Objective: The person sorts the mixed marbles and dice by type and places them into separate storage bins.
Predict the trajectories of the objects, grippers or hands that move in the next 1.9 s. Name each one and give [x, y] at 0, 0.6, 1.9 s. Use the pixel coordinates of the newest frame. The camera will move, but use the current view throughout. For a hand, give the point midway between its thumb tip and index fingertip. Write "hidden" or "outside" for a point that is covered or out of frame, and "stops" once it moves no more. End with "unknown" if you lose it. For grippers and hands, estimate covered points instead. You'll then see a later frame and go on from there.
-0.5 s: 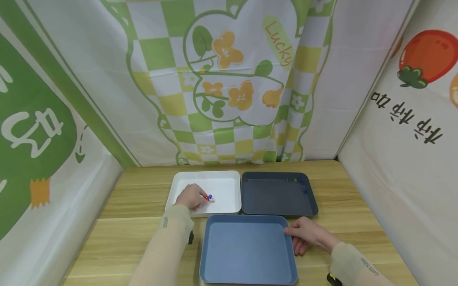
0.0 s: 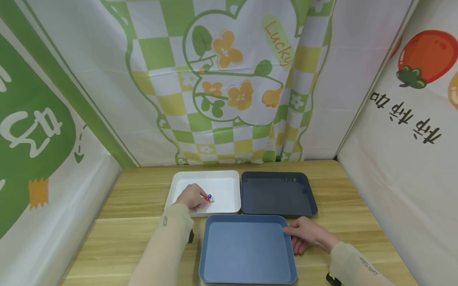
left hand: [202, 201] [201, 202] [196, 192]

